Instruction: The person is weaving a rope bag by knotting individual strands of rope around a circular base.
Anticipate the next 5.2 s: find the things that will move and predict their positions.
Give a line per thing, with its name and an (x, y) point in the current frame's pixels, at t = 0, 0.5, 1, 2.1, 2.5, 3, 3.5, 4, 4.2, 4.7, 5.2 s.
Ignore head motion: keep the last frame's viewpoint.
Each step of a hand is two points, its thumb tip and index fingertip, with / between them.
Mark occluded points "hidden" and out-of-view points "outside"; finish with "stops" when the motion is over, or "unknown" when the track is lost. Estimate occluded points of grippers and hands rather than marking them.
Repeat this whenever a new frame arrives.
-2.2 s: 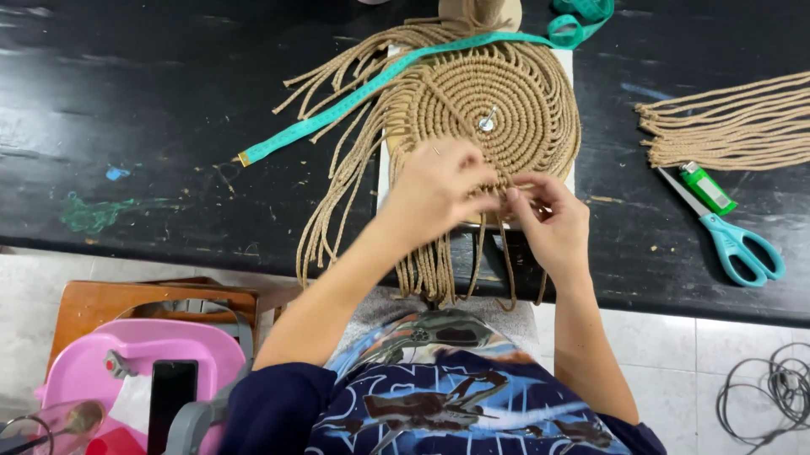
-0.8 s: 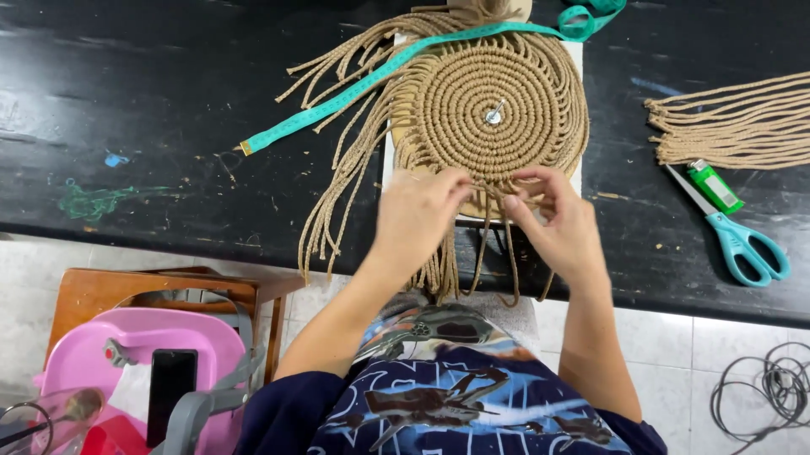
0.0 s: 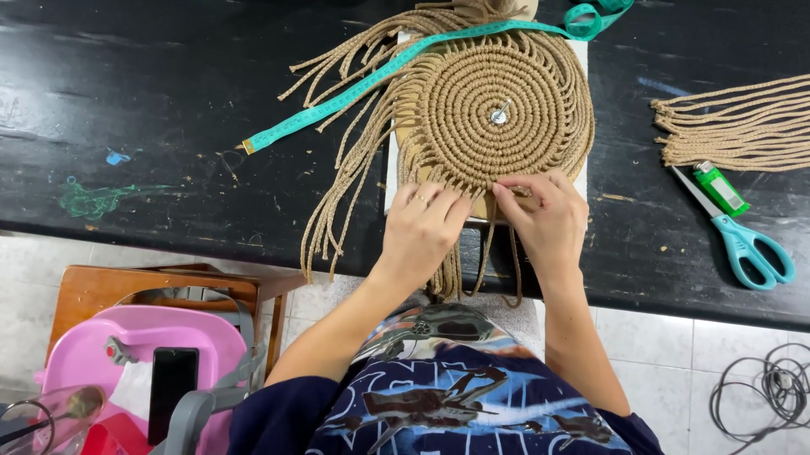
left hand: (468, 201)/(468, 204) (498, 185)/(506, 178) (498, 188)/(506, 174) (480, 225)/(472, 221) (495, 208)/(496, 201) (499, 219)/(499, 215) (475, 198)/(474, 180) (519, 150)/(516, 139) (519, 126)/(536, 124) (513, 160)/(508, 104) (455, 176)/(470, 155)
right hand: (496, 184)/(502, 179) (519, 180)/(509, 185) (513, 190)/(512, 181) (494, 198)/(496, 201) (508, 186)/(509, 193) (508, 189)/(510, 197) (510, 189)/(512, 198) (499, 200)/(504, 201) (504, 201)/(506, 201) (506, 199)/(507, 202) (505, 196)/(507, 195)

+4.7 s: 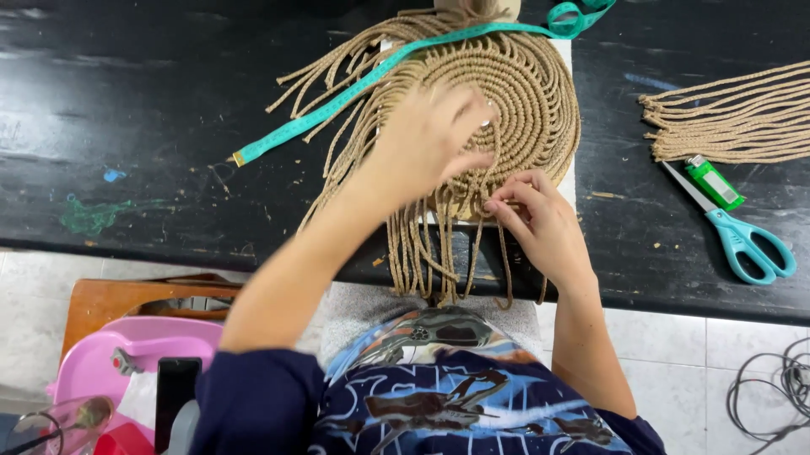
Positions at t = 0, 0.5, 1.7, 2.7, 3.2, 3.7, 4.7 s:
left hand: (496, 164)/(488, 109) (441, 182)/(454, 161) (493, 285)/(468, 266) (464, 196)/(471, 193) (472, 223)/(467, 223) (467, 229)/(462, 226) (476, 209)/(461, 203)
right hand: (491, 203)/(493, 206) (491, 200)/(493, 199) (488, 194)/(495, 204) (490, 198)/(491, 188) (488, 188)/(496, 185) (488, 188)/(501, 186) (487, 194)/(491, 185)

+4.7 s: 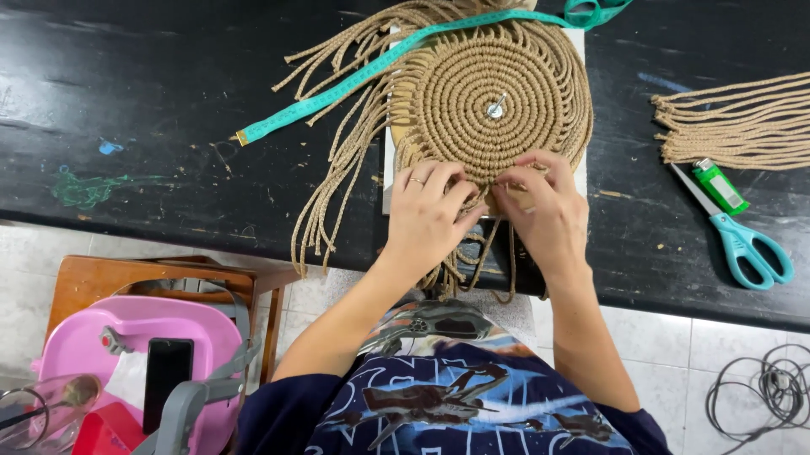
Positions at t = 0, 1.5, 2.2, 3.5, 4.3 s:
left hand: (485, 201)/(469, 194) (503, 234)/(476, 217) (477, 92)/(461, 68) (497, 310)/(478, 301) (480, 180)/(483, 187)
right hand: (496, 186)/(501, 177) (510, 186)/(522, 173) (526, 178)/(524, 173) (511, 192)/(522, 179) (506, 193)/(508, 178)

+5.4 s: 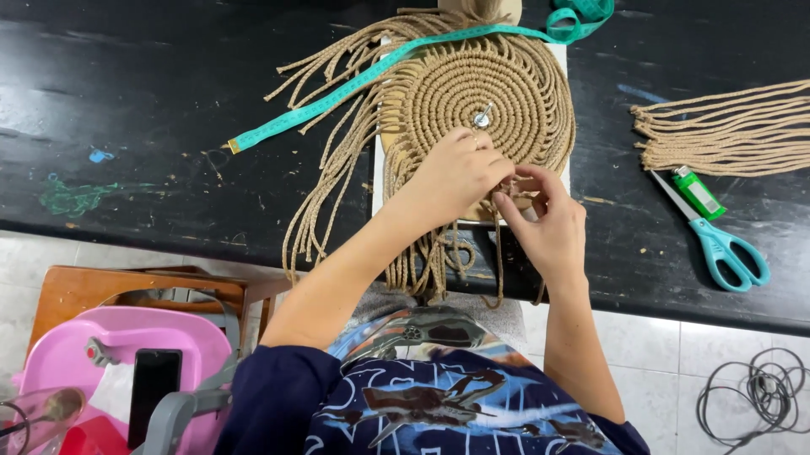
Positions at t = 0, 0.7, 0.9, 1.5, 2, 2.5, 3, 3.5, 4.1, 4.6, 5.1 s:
left hand: (499, 180)/(501, 173) (491, 204)/(482, 191) (486, 205)/(483, 204) (479, 201)/(478, 193) (472, 206)/(467, 204) (480, 196)/(472, 184) (480, 188)/(476, 185) (478, 199)/(479, 209) (485, 201)/(478, 186) (495, 245)/(485, 246) (520, 244)/(513, 260)
right hand: (497, 196)/(518, 171) (501, 195)/(500, 198) (501, 191)/(501, 196) (504, 190)/(500, 186) (493, 187)/(498, 179) (496, 193)/(507, 193) (486, 200)/(496, 197) (492, 189)/(493, 185) (490, 190)/(499, 177) (499, 246)/(512, 248) (515, 217)/(493, 211)

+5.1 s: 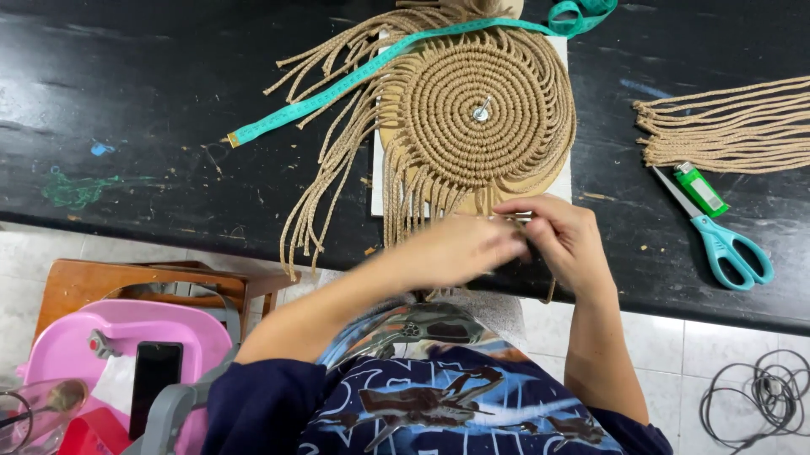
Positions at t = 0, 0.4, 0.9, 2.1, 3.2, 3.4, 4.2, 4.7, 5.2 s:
left hand: (521, 237)/(514, 254) (507, 193)/(496, 182) (520, 196)/(512, 186) (497, 196)/(500, 186) (488, 244)/(474, 242) (487, 221)/(480, 220) (499, 184)/(501, 171) (502, 196)/(496, 191) (522, 266)/(508, 190)
right hand: (516, 209)/(494, 204) (528, 184)/(530, 177) (538, 179)/(537, 175) (513, 193)/(512, 176) (500, 181)/(505, 175) (499, 181)/(508, 175) (504, 185)/(509, 175) (517, 185)/(512, 192) (516, 180)/(516, 193)

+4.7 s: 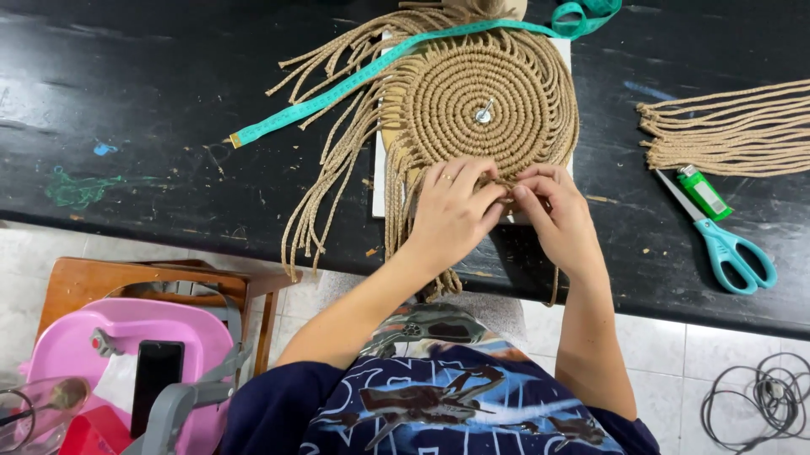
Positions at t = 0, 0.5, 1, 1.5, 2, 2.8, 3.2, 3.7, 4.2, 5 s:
left hand: (503, 199)/(497, 194) (523, 270)/(509, 193) (526, 214)/(511, 186) (486, 201)/(478, 186) (494, 222)/(484, 224) (497, 229)/(481, 222) (492, 183)/(485, 178) (462, 276)/(468, 249) (378, 257)/(377, 254) (375, 260)/(375, 258)
right hand: (518, 188)/(513, 194) (517, 183)/(517, 196) (517, 181)/(517, 193) (512, 193)/(515, 178) (501, 178)/(507, 176) (498, 182)/(498, 170) (501, 177)/(508, 170) (507, 186)/(502, 166) stops

